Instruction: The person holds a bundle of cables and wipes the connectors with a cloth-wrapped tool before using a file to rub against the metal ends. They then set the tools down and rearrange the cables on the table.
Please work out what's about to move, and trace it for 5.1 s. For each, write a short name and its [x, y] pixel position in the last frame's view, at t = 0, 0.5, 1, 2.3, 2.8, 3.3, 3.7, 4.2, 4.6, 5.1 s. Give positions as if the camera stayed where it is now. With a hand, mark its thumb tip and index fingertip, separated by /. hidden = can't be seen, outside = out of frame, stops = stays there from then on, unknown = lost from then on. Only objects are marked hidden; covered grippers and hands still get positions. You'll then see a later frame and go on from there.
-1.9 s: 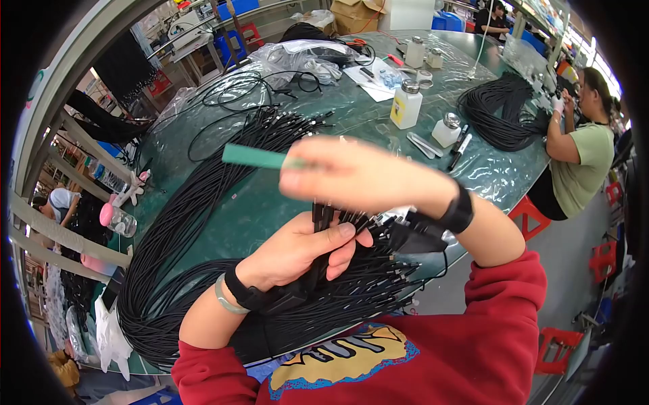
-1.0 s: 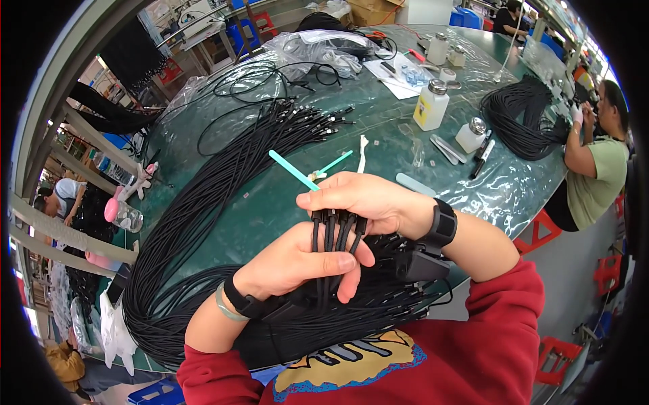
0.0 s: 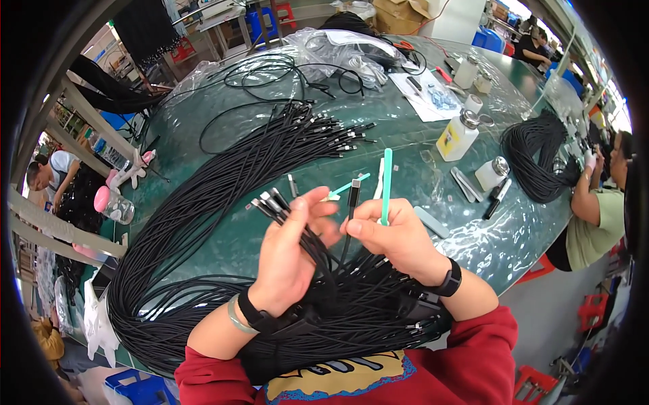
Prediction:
handful of black USB cables: [304, 233] [297, 236] [295, 239] [291, 236] [288, 230] [316, 257] [305, 235] [291, 228] [280, 223] [290, 235]
teal stick with white cloth tip: [386, 190] [363, 214] [351, 209] [382, 213] [388, 204] [344, 204] [377, 185] [448, 215] [357, 200] [325, 164]
teal stick with yellow-banded cloth tip: [347, 186] [347, 186] [347, 186] [347, 186] [347, 186] [347, 186] [347, 186] [347, 186] [347, 186] [346, 169]
left hand: [307, 201]/[328, 193] [333, 233]/[332, 208] [330, 237]/[332, 211] [332, 228]/[332, 209] [326, 231]/[333, 223] [344, 255]/[355, 261] [323, 223]/[338, 213] unknown
right hand: [352, 226]/[348, 232] [340, 260]/[339, 263] [337, 257]/[346, 251] [338, 246]/[335, 257] [345, 227]/[341, 246] [350, 221]/[363, 230] [400, 197]/[403, 194] [459, 231]/[459, 226] [376, 205]/[372, 200] [345, 180]/[334, 165]

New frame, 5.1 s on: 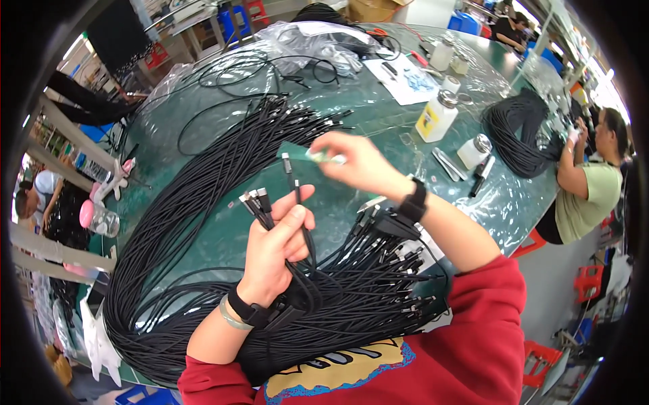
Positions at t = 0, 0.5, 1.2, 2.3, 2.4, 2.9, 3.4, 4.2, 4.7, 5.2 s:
handful of black USB cables: [274, 229] [282, 237] [289, 243] [292, 239] [292, 239] [288, 240] [292, 242] [292, 249] [297, 252] [298, 242]
teal stick with white cloth tip: [304, 154] [379, 229] [366, 170] [510, 123] [508, 121] [508, 122] [377, 154] [351, 183] [341, 203] [338, 201]
teal stick with yellow-banded cloth tip: [327, 158] [361, 154] [360, 156] [499, 121] [496, 119] [493, 120] [382, 153] [360, 164] [358, 170] [352, 169]
left hand: [295, 207]/[305, 190] [312, 220]/[319, 203] [325, 237]/[331, 218] [311, 225]/[320, 211] [311, 224]/[319, 211] [307, 224]/[317, 210] [324, 232]/[330, 216] [334, 243]/[331, 221] [337, 245]/[333, 225] [326, 230]/[338, 219]
right hand: [326, 168]/[314, 155] [349, 205]/[328, 198] [343, 200]/[340, 189] [493, 134]/[495, 138] [491, 133]/[494, 138] [490, 134]/[495, 142] [366, 183]/[364, 180] [347, 205]/[347, 195] [342, 214]/[344, 201] [341, 213]/[342, 203]

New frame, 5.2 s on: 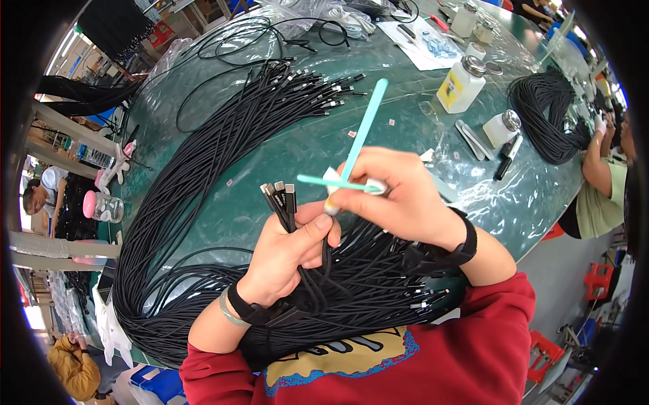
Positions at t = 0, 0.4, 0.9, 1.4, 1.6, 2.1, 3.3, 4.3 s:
teal stick with white cloth tip: [340, 184] [346, 198] [357, 194] [389, 145] [368, 179] [375, 163] [359, 202] [374, 178]
teal stick with yellow-banded cloth tip: [358, 144] [361, 149] [370, 143] [390, 126] [381, 141] [392, 132] [366, 149] [390, 141]
left hand: [325, 218]/[341, 203] [318, 215]/[347, 207] [316, 216]/[349, 211] [319, 220]/[337, 214] [331, 224]/[333, 216] [331, 219]/[332, 211] [316, 215]/[333, 235] [337, 227]/[335, 224]
right hand: [344, 199]/[344, 187] [344, 196]/[344, 180] [343, 200]/[344, 180] [358, 187]/[360, 169] [355, 196]/[354, 180] [360, 180]/[363, 166] [344, 203]/[342, 189] [358, 188]/[361, 175]

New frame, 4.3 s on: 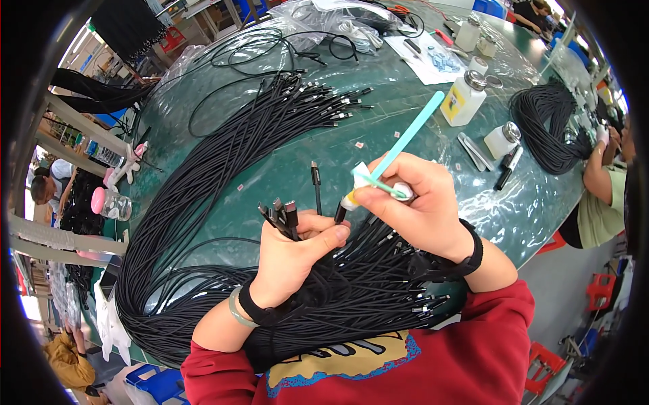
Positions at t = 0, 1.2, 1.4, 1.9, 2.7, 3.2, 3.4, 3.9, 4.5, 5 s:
handful of black USB cables: [296, 238] [300, 234] [301, 237] [288, 224] [302, 230] [274, 226] [273, 227] [280, 236] [282, 227] [309, 231]
teal stick with white cloth tip: [380, 184] [384, 132] [331, 160] [367, 161] [379, 180] [390, 215] [392, 211] [383, 201] [375, 192] [387, 193]
left hand: [344, 230]/[343, 227] [338, 225]/[348, 226] [339, 226]/[349, 224] [302, 196]/[328, 189] [297, 191]/[324, 177] [318, 221]/[315, 196] [319, 225]/[319, 197] [318, 227]/[325, 196] [298, 201]/[324, 195] [276, 190]/[299, 174]
right hand: [365, 193]/[368, 181] [381, 158]/[384, 161] [329, 192]/[321, 205] [330, 204]/[329, 207] [327, 217]/[327, 211] [326, 239]/[320, 243] [327, 251]/[325, 259] [322, 254]/[349, 250] [315, 230]/[326, 231] [320, 232]/[329, 235]

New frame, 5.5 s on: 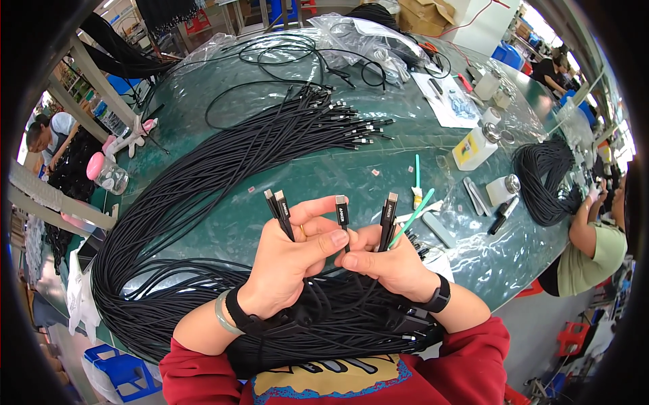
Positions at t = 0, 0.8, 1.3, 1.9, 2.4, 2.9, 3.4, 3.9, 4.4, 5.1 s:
handful of black USB cables: [340, 243] [350, 249] [372, 245] [375, 246] [374, 244] [372, 242] [376, 240] [375, 239] [374, 243] [386, 284]
teal stick with white cloth tip: [412, 219] [400, 227] [408, 225] [412, 222] [402, 225] [403, 221] [410, 218] [406, 216] [407, 227] [409, 224]
left hand: [338, 233]/[339, 200] [348, 230]/[360, 206] [343, 232]/[342, 206] [347, 242]/[349, 207] [333, 213]/[348, 193] [344, 235]/[342, 205] [345, 234]/[351, 210] [346, 232]/[352, 214] [323, 204]/[341, 196] [405, 285]/[401, 294]
right hand: [344, 262]/[341, 255] [336, 253]/[337, 255] [343, 250]/[344, 249] [339, 267]/[355, 259] [337, 259]/[335, 256] [338, 260]/[332, 256] [341, 256]/[357, 255] [341, 259]/[368, 252] [338, 254]/[353, 257] [391, 249]/[384, 259]

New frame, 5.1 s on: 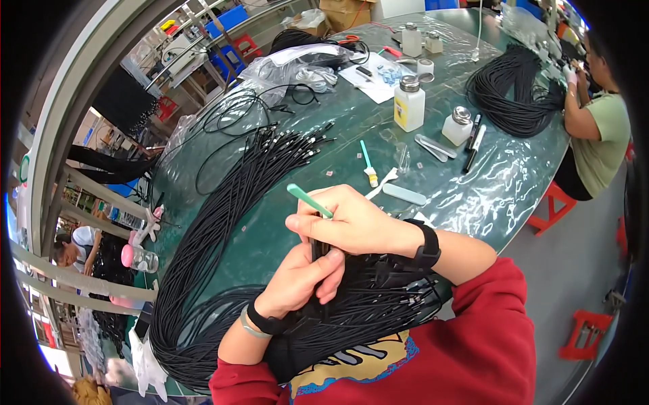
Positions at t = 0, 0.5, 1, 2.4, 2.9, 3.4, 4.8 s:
handful of black USB cables: [320, 253] [324, 247] [306, 243] [321, 246] [318, 246] [315, 245] hidden
teal stick with white cloth tip: [310, 200] [340, 171] [363, 171] [359, 189] [365, 184] [367, 185] [362, 191]
left hand: [339, 249]/[356, 260] [346, 243]/[361, 264] [326, 232]/[335, 223] [336, 237]/[346, 233] [338, 240]/[339, 236] [337, 241]/[336, 235] unknown
right hand: [297, 224]/[308, 234] [305, 196]/[302, 195] [340, 190]/[340, 197] [344, 223]/[343, 216] stops

